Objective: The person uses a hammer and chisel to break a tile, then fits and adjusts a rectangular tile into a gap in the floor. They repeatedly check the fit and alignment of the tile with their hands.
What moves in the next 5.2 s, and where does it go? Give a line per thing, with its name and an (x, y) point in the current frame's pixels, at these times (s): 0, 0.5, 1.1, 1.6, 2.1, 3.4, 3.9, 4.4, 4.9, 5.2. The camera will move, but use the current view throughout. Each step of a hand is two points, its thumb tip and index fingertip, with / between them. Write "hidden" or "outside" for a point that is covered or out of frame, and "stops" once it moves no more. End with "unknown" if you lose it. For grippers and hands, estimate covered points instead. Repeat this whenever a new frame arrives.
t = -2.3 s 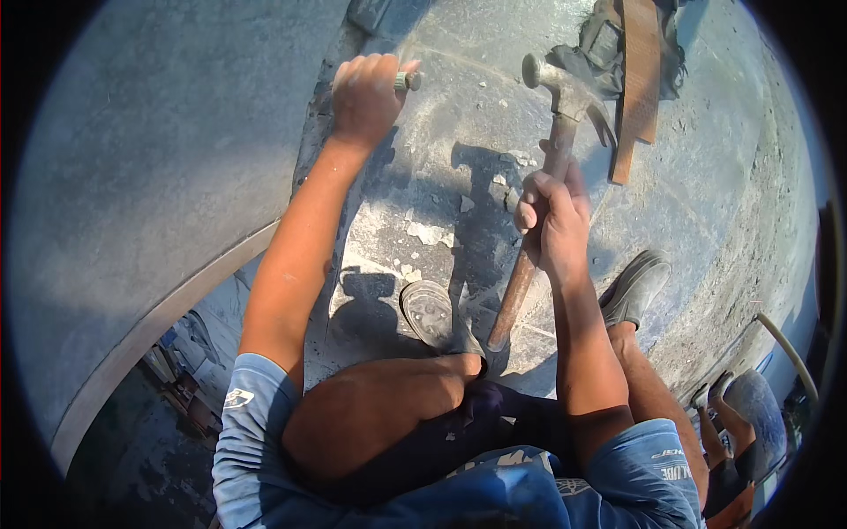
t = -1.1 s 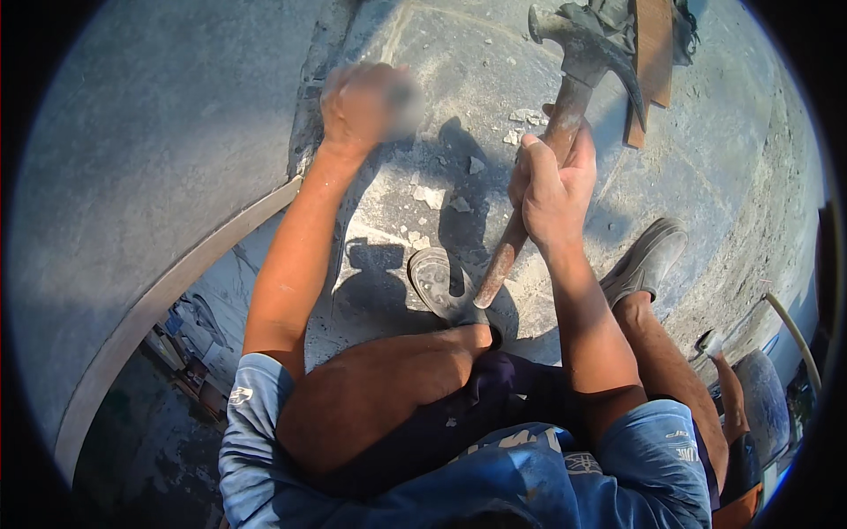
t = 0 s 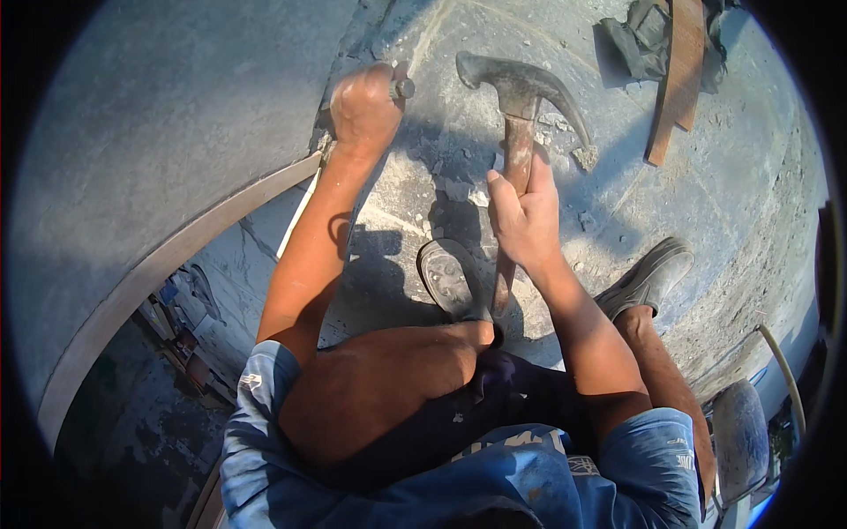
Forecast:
claw hammer with wooden handle: (516, 172) (562, 160) (496, 191) (573, 184) (573, 185) (556, 194) stops
chisel with pale green handle: (368, 103) (373, 129) (371, 133) (476, 190) (487, 232) stops
long notched rectangular tile with brown underside: (684, 66) (684, 66) (684, 66) (684, 66) (684, 66) (684, 57) (646, 43) (420, 77) (365, 81) (363, 83)
left hand: (409, 81)/(392, 95) (402, 114)/(400, 118) (398, 114)/(396, 114) (502, 193)/(488, 180) (455, 60)/(416, 16) (456, 57)/(414, 16) (418, 236)/(378, 212) (409, 194)/(401, 174) (352, 181)/(351, 168) (355, 165)/(346, 160)
right hand: (493, 175)/(508, 148) (541, 151)/(549, 132) (489, 192)/(497, 165) (590, 165)/(589, 158) (592, 164)/(596, 163) (669, 96)/(683, 96) (655, 80)/(657, 76) (422, 125)/(437, 124) (346, 124)/(374, 109) (353, 86)/(389, 48)

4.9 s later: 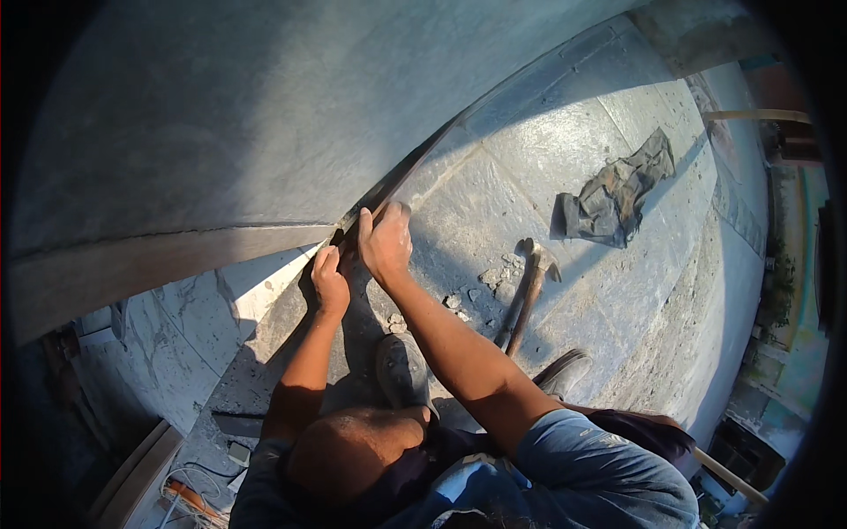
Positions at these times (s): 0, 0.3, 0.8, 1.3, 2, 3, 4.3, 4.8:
long notched rectangular tile with brown underside: (394, 183) (393, 184) (378, 202) (373, 206) (382, 198) (369, 190) stops
left hand: (333, 260)/(335, 248) (342, 246)/(337, 239) (322, 270)/(317, 273) (319, 260)/(315, 261) (316, 264)/(313, 263) (291, 264)/(294, 265) (313, 253)/(309, 252) (315, 253)/(309, 252)
right hand: (366, 211)/(388, 208) (386, 183)/(419, 164) (388, 180)/(421, 162) (400, 168)/(430, 151) (450, 118)/(470, 109) (430, 121)/(450, 122) (447, 113)/(455, 114) (447, 114)/(454, 113)

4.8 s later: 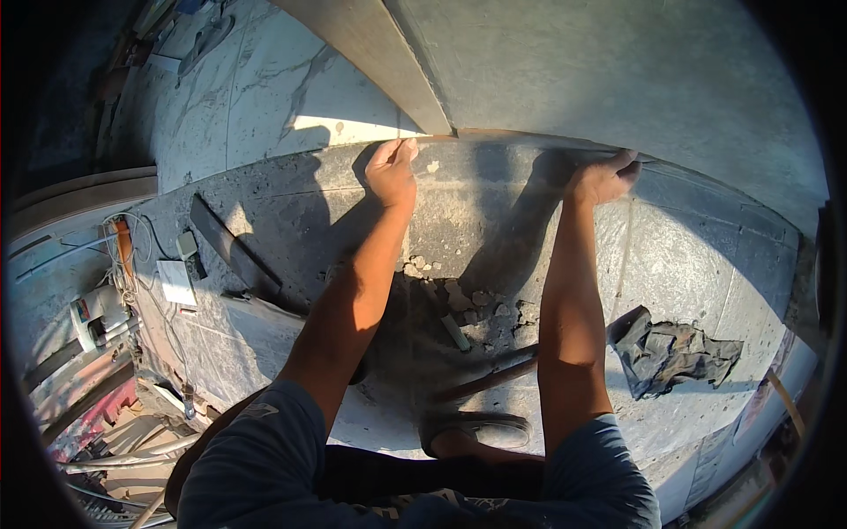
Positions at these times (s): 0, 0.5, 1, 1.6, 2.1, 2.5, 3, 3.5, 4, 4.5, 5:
long notched rectangular tile with brown underside: (513, 143) (513, 144) (517, 146) (521, 144) (519, 143) (517, 142) (505, 135) (511, 128) (526, 133) (524, 135) (543, 139)
left hand: (409, 141)/(405, 135) (406, 142)/(402, 137) (401, 142)/(399, 139) (387, 142)/(389, 138) (394, 139)/(397, 137) (393, 141)/(396, 139) (385, 133)/(383, 139) (384, 144)/(383, 133) (397, 144)/(387, 138) (387, 138)/(390, 141) (389, 137)/(392, 135)
right hand: (634, 148)/(634, 155) (631, 148)/(635, 162) (624, 147)/(636, 163) (608, 142)/(636, 160) (612, 143)/(641, 158) (610, 143)/(641, 156) (592, 135)/(643, 156) (559, 129)/(630, 148) (599, 142)/(640, 158) (612, 140)/(649, 153) (643, 155)/(657, 158)

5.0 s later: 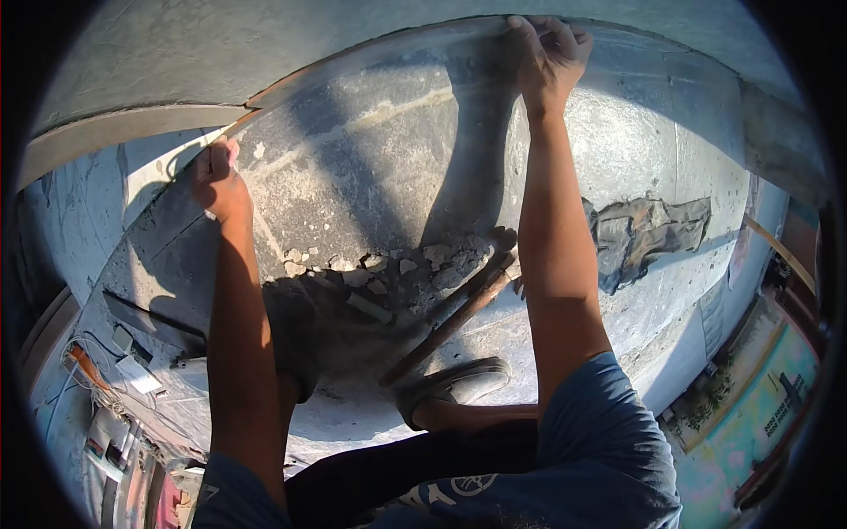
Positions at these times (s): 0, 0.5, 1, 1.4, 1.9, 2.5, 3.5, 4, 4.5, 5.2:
long notched rectangular tile with brown underside: (371, 56) (367, 55) (361, 59) (363, 56) (362, 56) (364, 56) (371, 56) (369, 58) (367, 58) (332, 68)
right hand: (509, 23)/(530, 20) (503, 29)/(529, 18) (508, 26)/(528, 18) (508, 26)/(529, 17) (498, 28)/(528, 17) (498, 28)/(527, 17) (517, 25)/(530, 21) (518, 24)/(528, 21) (515, 29)/(531, 23) (396, 39)/(465, 23)

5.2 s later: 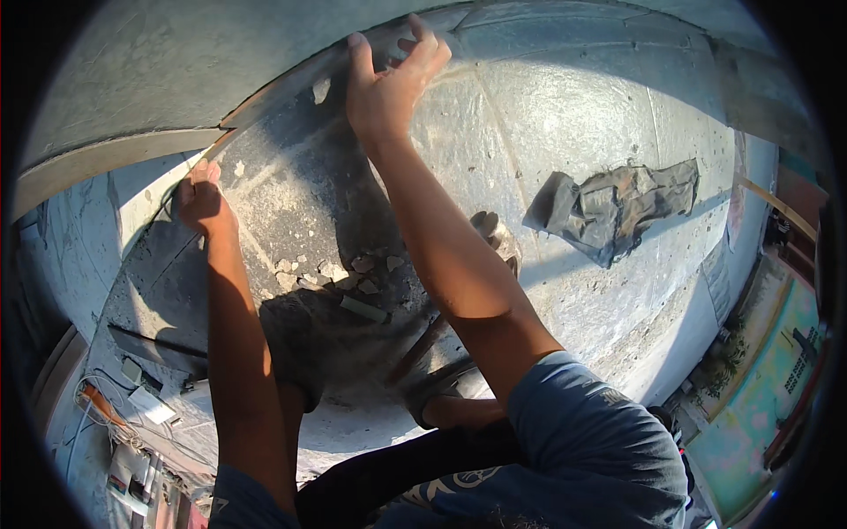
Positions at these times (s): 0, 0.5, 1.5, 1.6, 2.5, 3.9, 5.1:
long notched rectangular tile with brown underside: (299, 82) (326, 65) (335, 63) (332, 63) (327, 69) (313, 75) (314, 76)
left hand: (198, 165)/(201, 161) (195, 174)/(199, 167) (198, 169)/(198, 162) (202, 164)/(201, 158) (216, 164)/(210, 164) (221, 155)/(213, 157) (217, 154)/(211, 156)
right hand: (352, 45)/(415, 19) (465, 22)/(482, 14) (459, 11)/(469, 4) (461, 12)/(472, 4) (467, 7)/(481, 7) (461, 3)/(492, 8) (452, 4)/(478, 12)

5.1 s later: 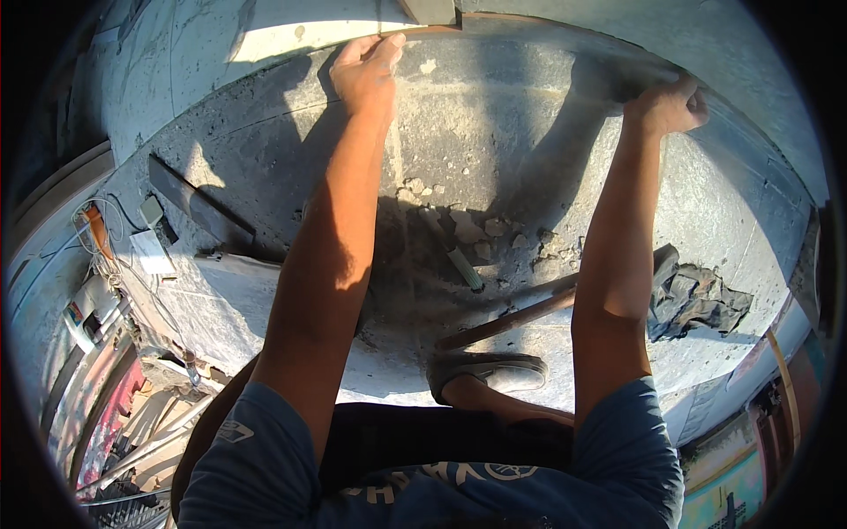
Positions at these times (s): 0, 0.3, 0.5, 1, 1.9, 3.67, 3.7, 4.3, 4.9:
long notched rectangular tile with brown underside: (549, 37) (549, 36) (551, 34) (550, 36) (548, 38) (539, 33) (537, 31) (557, 38) (569, 40)
left hand: (400, 36)/(389, 34) (398, 36)/(389, 33) (397, 36)/(389, 32) (396, 36)/(387, 35) (402, 36)/(390, 35) (385, 32)/(379, 47) (385, 33)/(379, 48) (386, 36)/(379, 44) (397, 32)/(380, 36)
right hand: (684, 70)/(692, 88) (681, 70)/(692, 89) (680, 72)/(690, 87) (678, 70)/(689, 86) (674, 70)/(687, 86) (619, 39)/(661, 72) (620, 40)/(663, 72) (663, 72)/(699, 88) (677, 82)/(691, 81)

